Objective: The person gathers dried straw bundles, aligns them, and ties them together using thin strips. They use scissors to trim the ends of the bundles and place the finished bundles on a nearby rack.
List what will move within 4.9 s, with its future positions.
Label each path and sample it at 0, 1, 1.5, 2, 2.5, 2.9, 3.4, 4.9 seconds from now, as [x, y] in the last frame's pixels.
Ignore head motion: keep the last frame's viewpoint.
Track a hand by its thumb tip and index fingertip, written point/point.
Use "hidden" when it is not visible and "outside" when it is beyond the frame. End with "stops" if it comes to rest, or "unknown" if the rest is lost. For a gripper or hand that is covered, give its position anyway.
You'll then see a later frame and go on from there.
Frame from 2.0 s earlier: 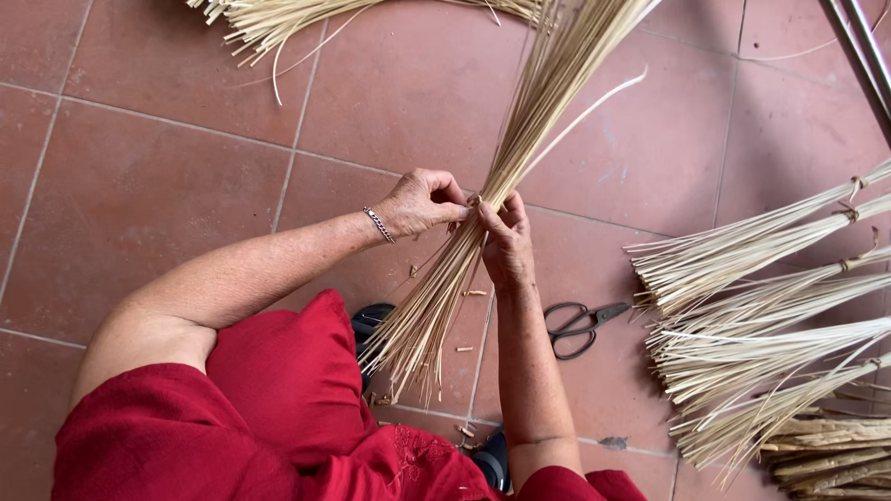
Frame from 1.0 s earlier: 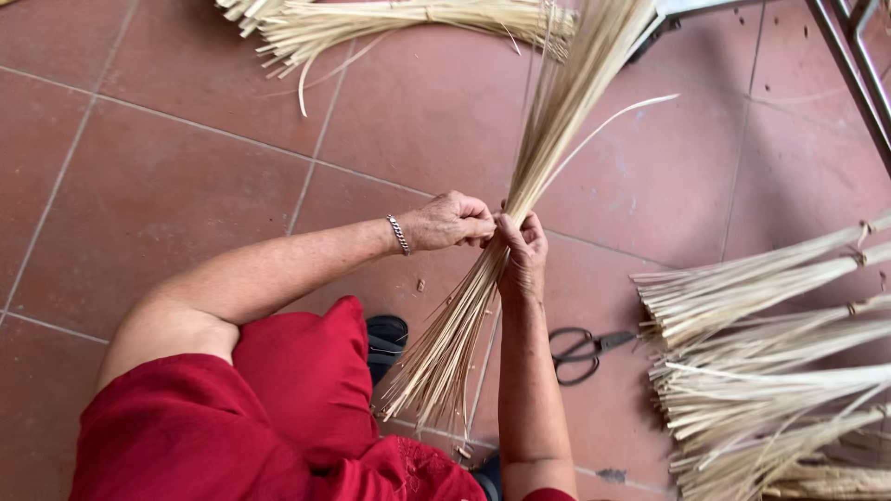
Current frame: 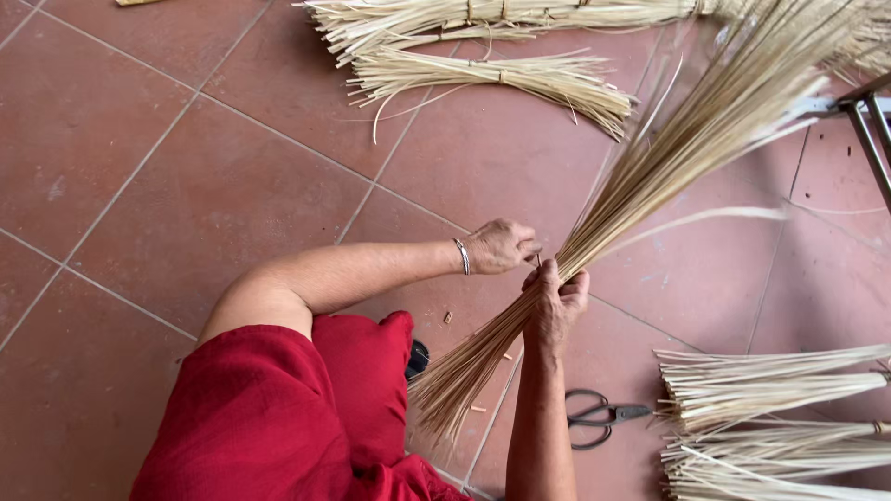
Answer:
tied straw bundle: [560, 271] [563, 268] [581, 271] [623, 271] [577, 241] [556, 246] [646, 253] [595, 225]
left hand: [540, 248]/[527, 256] [556, 265]/[538, 261] [543, 286]/[535, 260] [509, 324]/[521, 300] [495, 254]/[479, 256] [481, 261]/[457, 272] [525, 292]/[517, 296] [560, 273]/[563, 262]
right hand: [552, 261]/[558, 263] [576, 268]/[559, 261] [595, 268]/[581, 259] [649, 277]/[642, 269] [560, 288]/[562, 286] [579, 288]/[578, 290] [558, 279]/[555, 276] [545, 283]/[543, 270]

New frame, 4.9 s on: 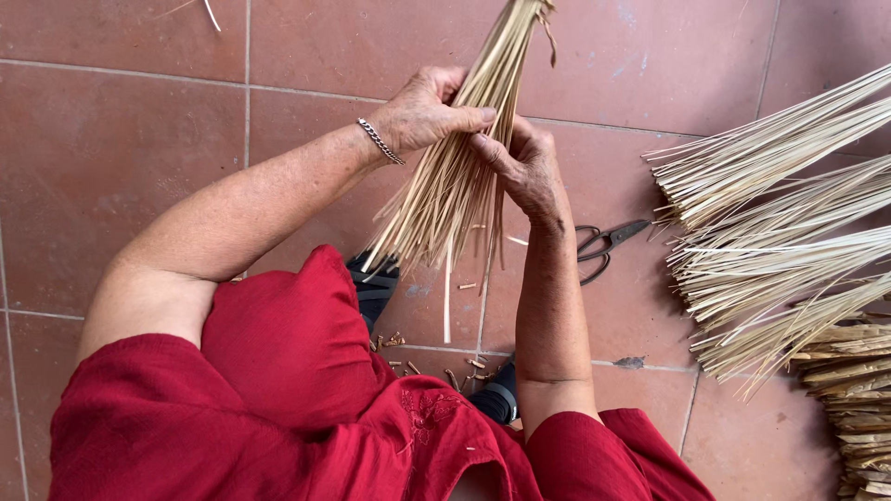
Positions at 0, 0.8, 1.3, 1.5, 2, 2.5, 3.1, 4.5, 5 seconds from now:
tied straw bundle: [515, 28] [446, 9] outside outside [403, 28] [394, 80] [389, 1] hidden hidden
black metal scissors: [607, 241] [607, 241] [607, 241] [607, 241] [607, 241] [597, 250] [460, 179] [480, 240] [449, 217]
left hand: [490, 116]/[496, 97] [454, 64]/[445, 36] [452, 69]/[446, 34] [454, 68]/[448, 48] [442, 48]/[431, 21] [424, 6]/[417, 10] [429, 20]/outside unknown
right hand: [477, 136]/[474, 118] [475, 167]/[478, 172] [518, 142]/[514, 146] [507, 138]/[507, 146] [584, 193]/[591, 204] [590, 258]/[609, 261] [452, 198]/[474, 162] [470, 265]/[487, 216] [427, 234]/[463, 196]

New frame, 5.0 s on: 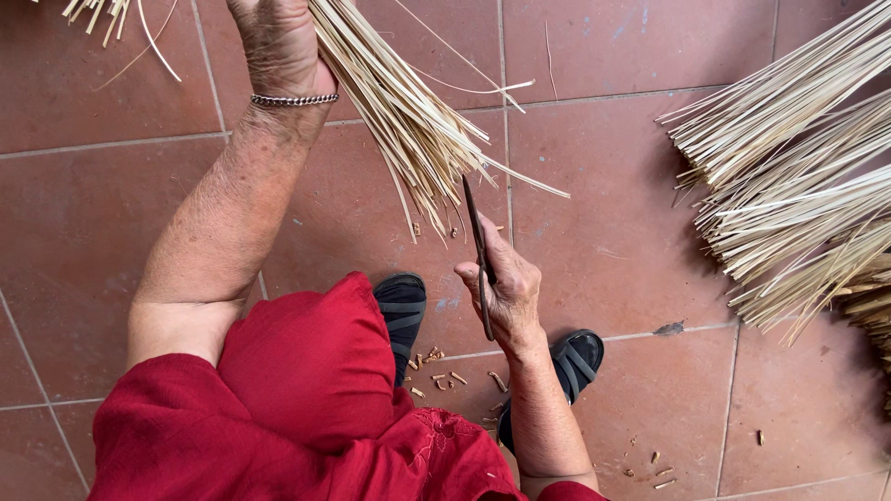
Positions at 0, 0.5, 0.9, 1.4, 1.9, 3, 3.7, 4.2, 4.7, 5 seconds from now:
tied straw bundle: hidden [343, 62] [348, 58] [351, 58] [321, 30] outside outside outside [449, 22] [473, 58]
black metal scissors: [480, 253] [512, 251] [513, 252] [500, 259] [522, 271] [335, 394] [329, 401] [285, 452] hidden hidden
right hand: [456, 266]/[483, 216] [482, 274]/[504, 213] [478, 264]/[510, 212] [531, 273]/[465, 225] [564, 232]/[554, 199] [442, 237]/[452, 219] [424, 241]/[436, 224] [446, 246]/[454, 231] [449, 134]/[469, 103] [456, 130]/[480, 112]

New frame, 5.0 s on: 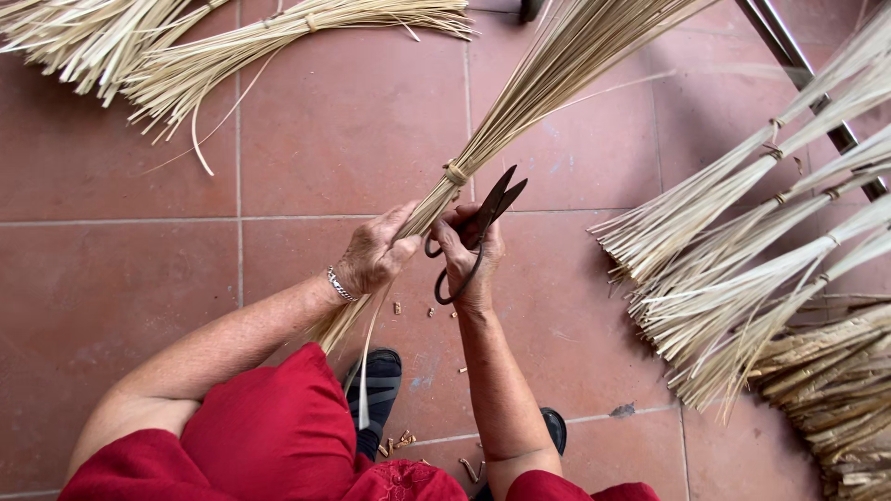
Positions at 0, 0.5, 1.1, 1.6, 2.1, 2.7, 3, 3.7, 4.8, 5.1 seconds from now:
tied straw bundle: [455, 174] [455, 214] [398, 258] [368, 303] [365, 301] [361, 303] [362, 301] [375, 294] [667, 77] [741, 94]
black metal scissors: [476, 230] [528, 232] [462, 267] [462, 273] [460, 274] [461, 273] [462, 276] [463, 273] [605, 304] [582, 311]
left hand: [414, 240]/[418, 197] [402, 253]/[408, 224] [421, 262]/[410, 226] [395, 229]/[405, 238] [379, 220]/[387, 233] [396, 227]/[388, 226] [378, 216]/[380, 221] [397, 251]/[383, 211] [561, 171]/[549, 170] [674, 159]/[657, 145]
right hand: [441, 221]/[459, 210] [534, 223]/[521, 201] [438, 238]/[440, 227] [445, 239]/[449, 226] [445, 242]/[439, 240] [452, 243]/[446, 241] [451, 242]/[446, 240] [451, 240]/[444, 239] [594, 290]/[579, 292] [572, 293]/[556, 300]

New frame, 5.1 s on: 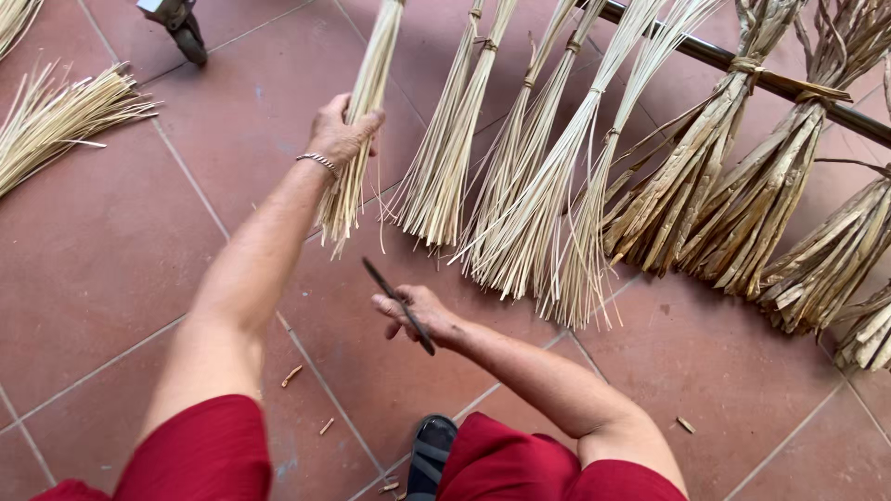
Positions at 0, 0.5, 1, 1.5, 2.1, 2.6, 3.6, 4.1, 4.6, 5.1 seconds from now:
tied straw bundle: [388, 17] [412, 57] stops
black metal scissors: [400, 306] [364, 316] [309, 367] [346, 332] [265, 336] [223, 313] [216, 317] stops
tied straw bundle: [28, 139] [28, 139] [28, 139] [28, 139] [27, 199] [73, 221] [88, 211] [117, 197] [168, 183] [230, 120]
left hand: [379, 114]/[366, 109] [396, 152]/[368, 103] [328, 252]/[324, 230] [119, 287]/[107, 276] outside outside [89, 293]/[82, 283] [63, 277]/[97, 272] [41, 273]/[31, 256] outside
right hand: [374, 297]/[382, 305] [340, 321]/[354, 323] [303, 381]/[304, 361] [349, 338]/[354, 318] [291, 351]/[294, 318] [256, 328]/[250, 290] [193, 313]/[209, 288] [107, 246]/[117, 237] [136, 223]/[142, 220] [175, 168]/[192, 151]

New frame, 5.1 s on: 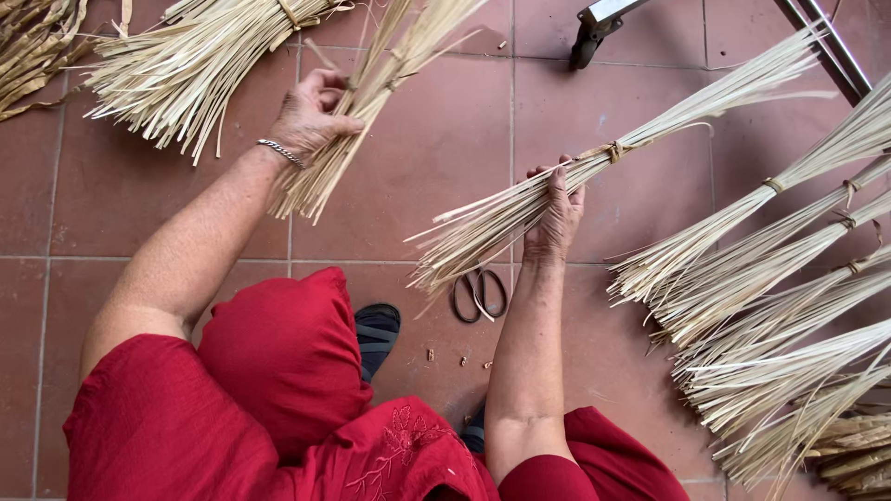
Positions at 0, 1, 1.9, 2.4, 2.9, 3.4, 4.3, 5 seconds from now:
tied straw bundle: [613, 152] [623, 140] [638, 148] [647, 158] [556, 106] [479, 49] [539, 114] [368, 26]
pair of thin straw bundles: [373, 86] [369, 127] stops
left hand: [359, 124]/[346, 81] [482, 183]/[484, 184] [476, 208]/[464, 208] [498, 214]/[491, 173] [468, 218]/[479, 176] [525, 59]/[506, 44] [548, 132]/[554, 79] outside
right hand: [559, 168]/[566, 157] [571, 167]/[575, 141] [597, 171]/[590, 147] [601, 163]/[597, 154] [521, 151]/[524, 133] [443, 134]/[478, 83] [468, 150]/[484, 115] [508, 139]/[513, 123]

